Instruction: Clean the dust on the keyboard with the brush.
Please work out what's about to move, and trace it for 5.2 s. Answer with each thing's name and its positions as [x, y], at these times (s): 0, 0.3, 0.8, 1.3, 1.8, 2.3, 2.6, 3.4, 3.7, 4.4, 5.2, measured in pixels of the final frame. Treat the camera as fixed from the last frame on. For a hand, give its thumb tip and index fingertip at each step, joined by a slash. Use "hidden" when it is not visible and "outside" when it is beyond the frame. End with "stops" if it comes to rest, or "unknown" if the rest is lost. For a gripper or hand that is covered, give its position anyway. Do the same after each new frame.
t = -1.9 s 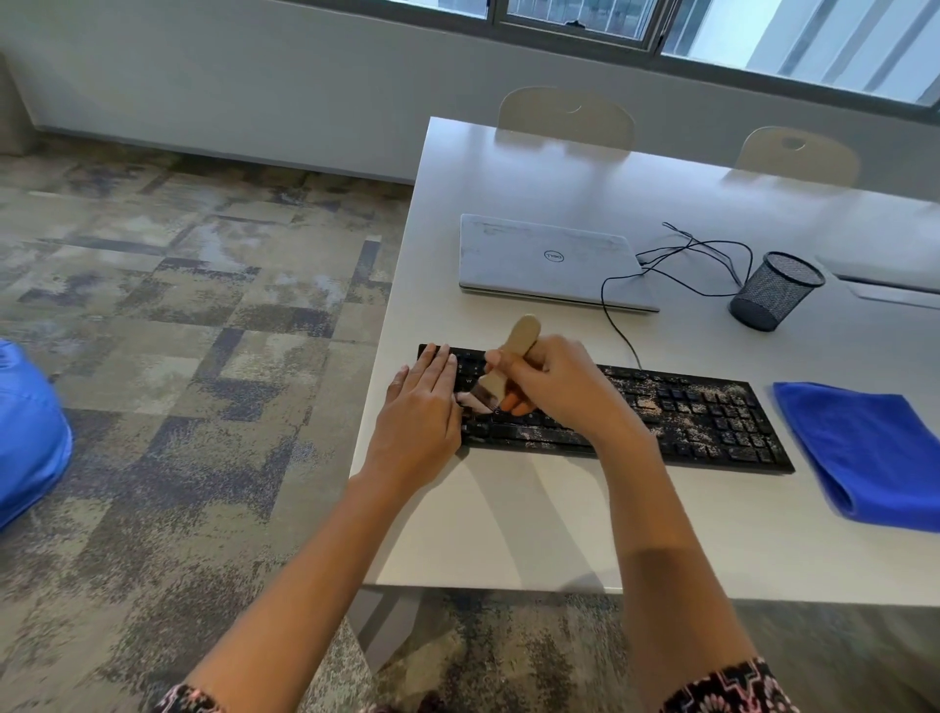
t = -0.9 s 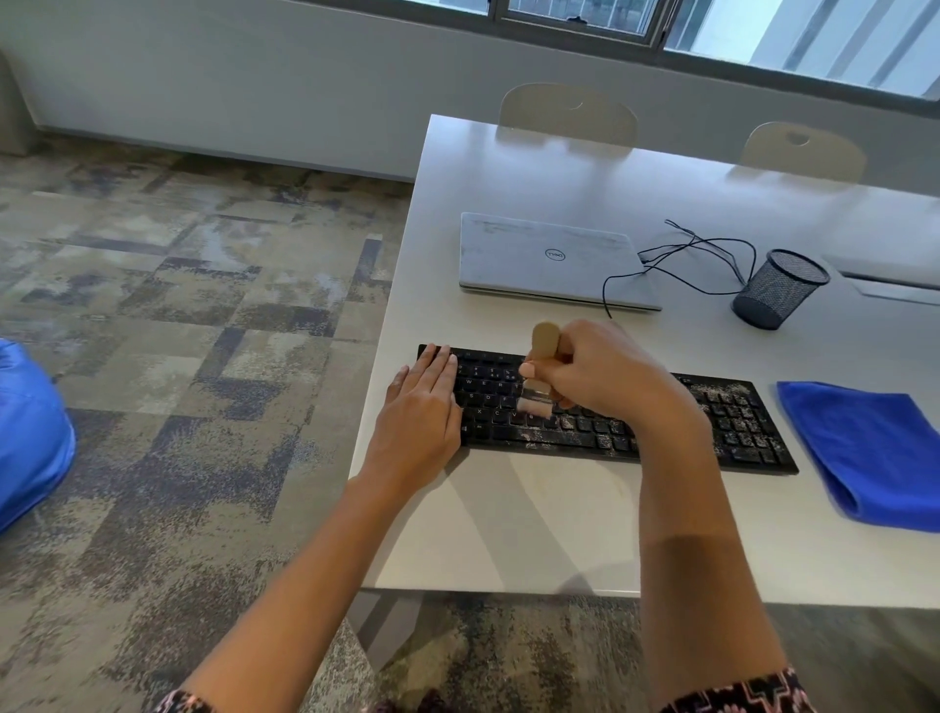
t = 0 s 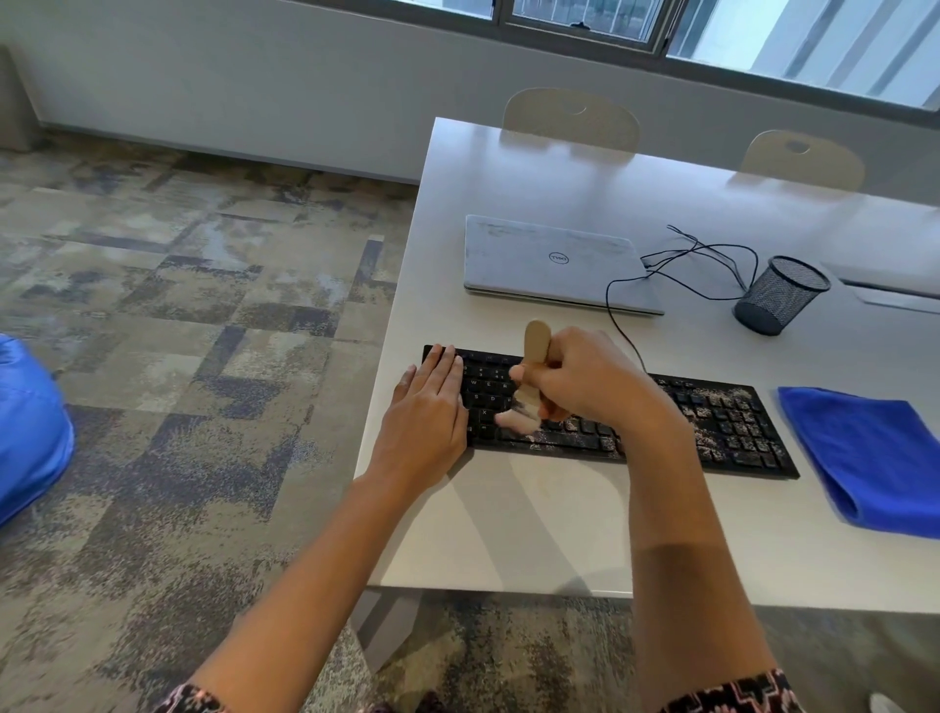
wooden-handled paintbrush: [532, 376] [508, 375] [541, 377] [598, 370] [601, 363] [594, 376] [577, 365] [580, 358] [563, 377] [577, 365] [584, 381]
left hand: [459, 394]/[455, 353] [461, 395]/[456, 356] [459, 394]/[454, 356] [467, 396]/[465, 360] [478, 398]/[470, 364] [486, 397]/[475, 362] [497, 394]/[484, 360] [493, 396]/[482, 365] [493, 396]/[480, 366] [488, 395]/[481, 366] [485, 395]/[481, 367]
right hand: [514, 365]/[532, 381] [493, 368]/[502, 384] [530, 371]/[531, 378] [584, 362]/[583, 369] [584, 350]/[587, 368] [586, 352]/[593, 386] [569, 349]/[572, 385] [566, 343]/[566, 365] [551, 361]/[556, 389] [558, 352]/[559, 370] [575, 382]/[581, 394]

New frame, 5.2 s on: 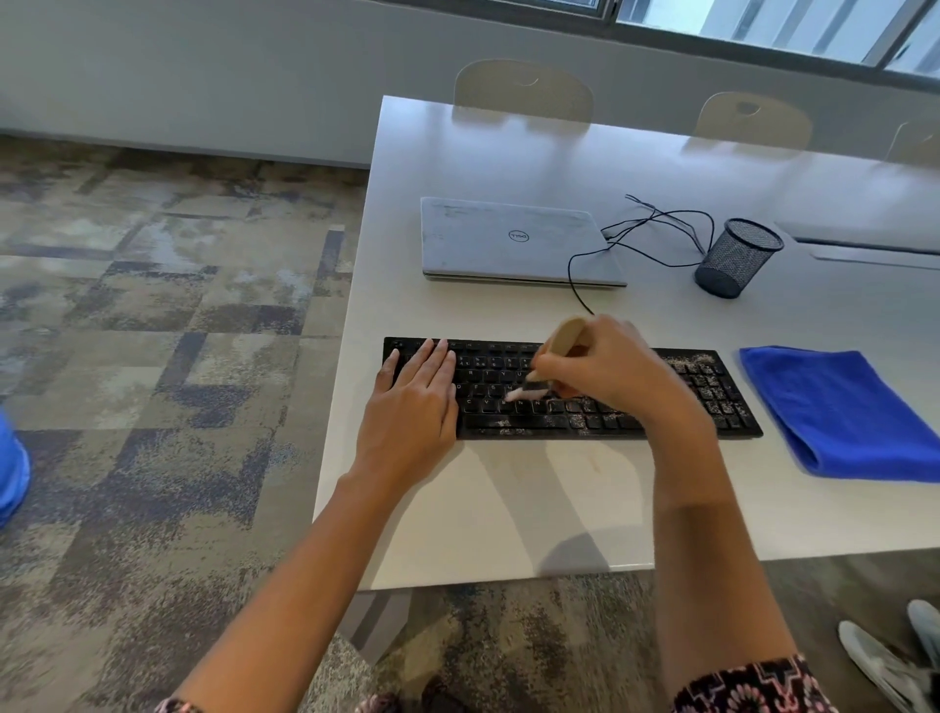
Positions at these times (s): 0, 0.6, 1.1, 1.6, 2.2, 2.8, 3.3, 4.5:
wooden-handled paintbrush: [548, 362] [540, 363] [491, 348] [545, 325] [549, 338] [534, 348] [568, 362] [585, 385]
right hand: [539, 363]/[546, 375] [535, 361]/[539, 367] [482, 347]/[480, 353] [535, 314]/[537, 325] [535, 320]/[540, 349] [517, 340]/[517, 358] [558, 353]/[558, 360] [578, 371]/[569, 388]

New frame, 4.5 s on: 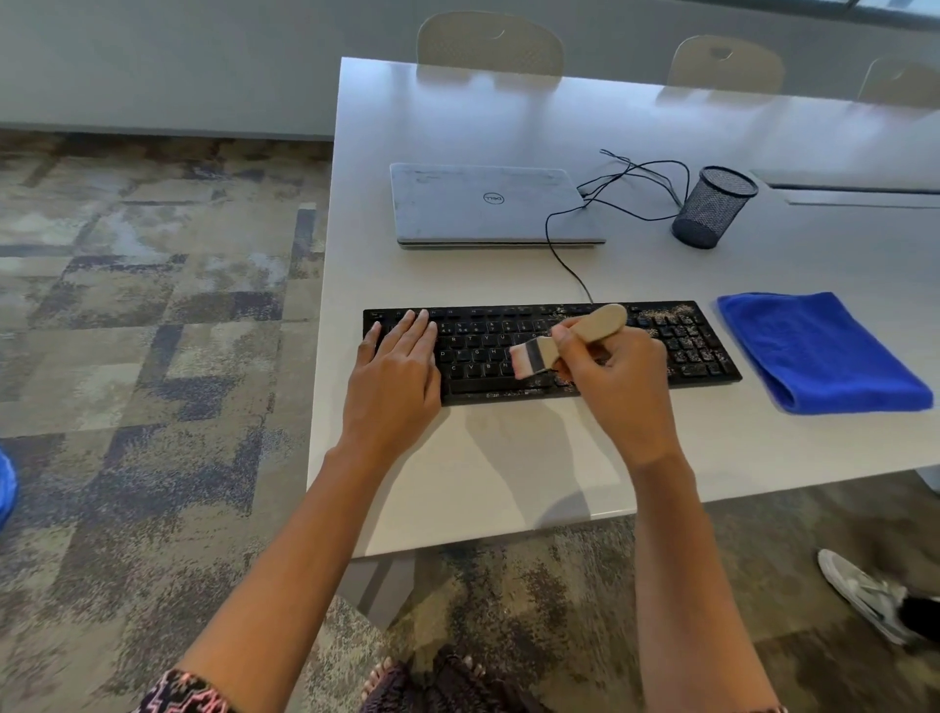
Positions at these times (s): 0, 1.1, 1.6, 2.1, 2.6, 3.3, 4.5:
wooden-handled paintbrush: [567, 341] [535, 402] [548, 413] [546, 406] [608, 358] [535, 336] [574, 336]
left hand: [428, 357]/[427, 323] [408, 363]/[426, 324] [427, 364]/[433, 328] [428, 364]/[432, 330] [430, 363]/[433, 332] [455, 361]/[450, 330] [483, 361]/[470, 335]
right hand: [558, 328]/[551, 345] [534, 395]/[531, 384] [546, 412]/[546, 393] [550, 401]/[545, 385] [605, 346]/[600, 339] [530, 330]/[521, 333] [571, 317]/[574, 348]

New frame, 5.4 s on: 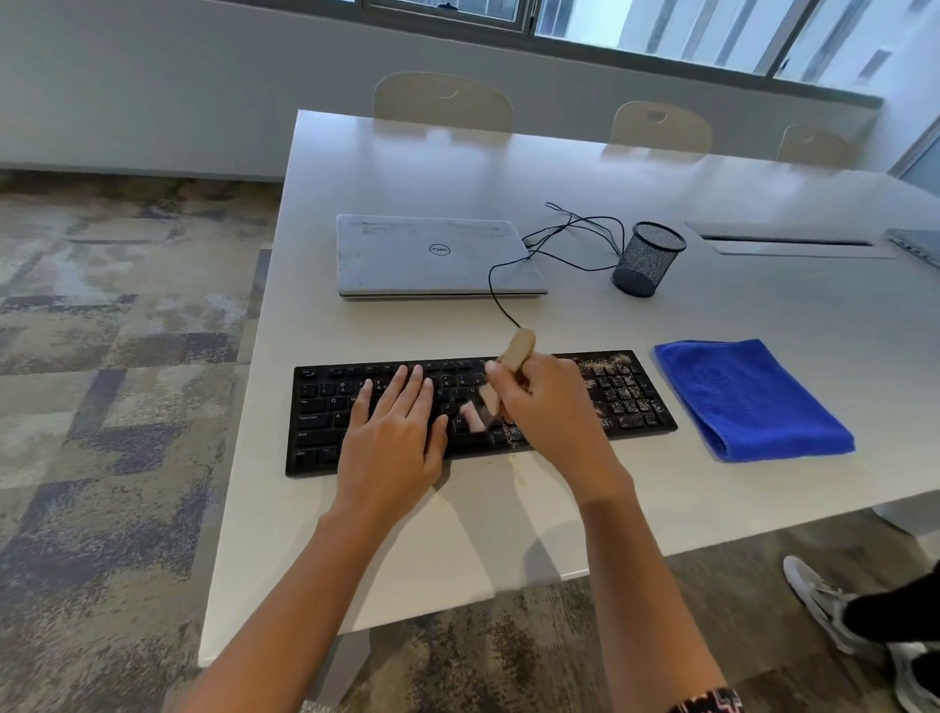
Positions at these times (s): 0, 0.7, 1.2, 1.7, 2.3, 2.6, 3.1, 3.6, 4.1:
wooden-handled paintbrush: [499, 382] [524, 378] [492, 364] [538, 354] [534, 371] [531, 384] [522, 390] [527, 400] [528, 398]
right hand: [489, 363]/[503, 403] [513, 351]/[521, 389] [482, 356]/[476, 360] [522, 346]/[519, 349] [521, 348]/[531, 383] [519, 367]/[537, 409] [509, 373]/[527, 410] [516, 373]/[533, 416] [523, 368]/[534, 413]

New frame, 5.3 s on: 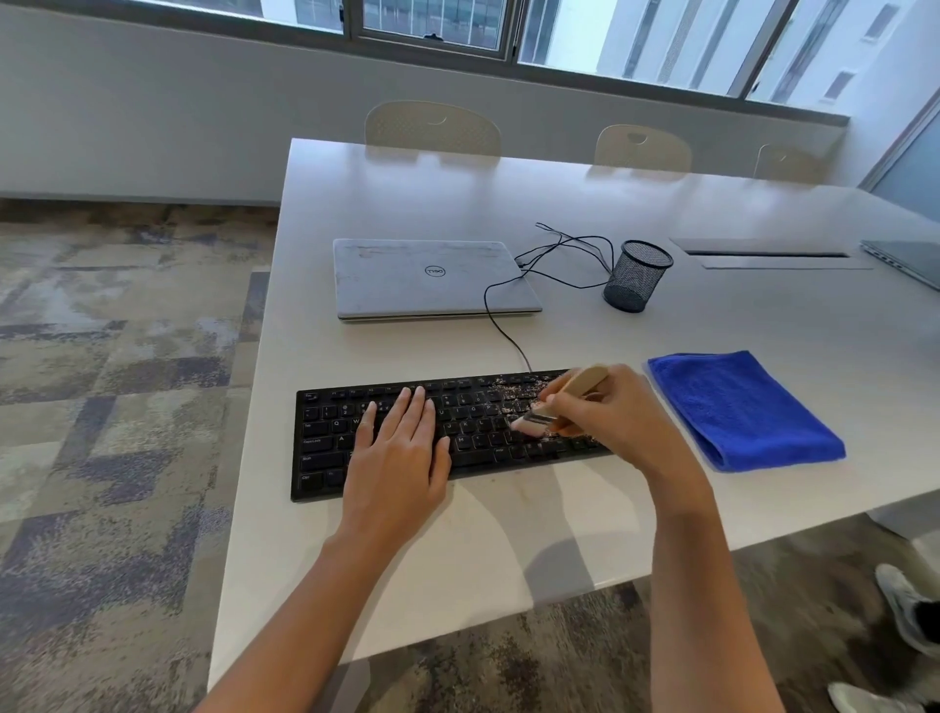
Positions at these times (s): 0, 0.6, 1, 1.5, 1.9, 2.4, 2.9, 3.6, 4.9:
wooden-handled paintbrush: [560, 401] [545, 398] [546, 398] [528, 381] [547, 377] [550, 376] [512, 376] [544, 354] [500, 343]
right hand: [540, 402]/[534, 402] [534, 395]/[534, 408] [532, 388]/[545, 425] [520, 370]/[514, 379] [538, 368]/[541, 398] [538, 368]/[536, 372] [505, 367]/[508, 386] [535, 346]/[539, 357] [492, 339]/[493, 349]

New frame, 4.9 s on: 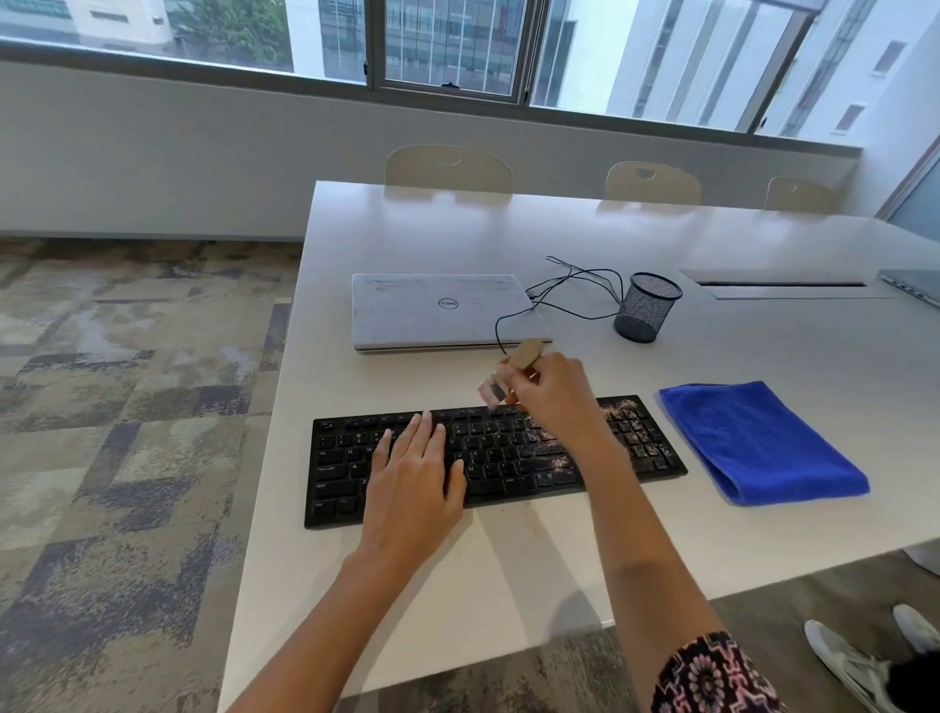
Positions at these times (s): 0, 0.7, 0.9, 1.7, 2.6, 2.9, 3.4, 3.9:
wooden-handled paintbrush: [510, 373] [514, 386] [478, 381] [524, 377] [551, 377] [554, 364] [539, 377] [521, 375]
left hand: [457, 461]/[436, 429] [479, 448]/[448, 420] [477, 450]/[446, 423] stops
right hand: [502, 370]/[503, 380] [501, 371]/[503, 387] [468, 379]/[466, 383] [513, 376]/[528, 385] [538, 377]/[545, 390] [539, 365]/[551, 379] [525, 369]/[538, 388] [508, 367]/[526, 386]

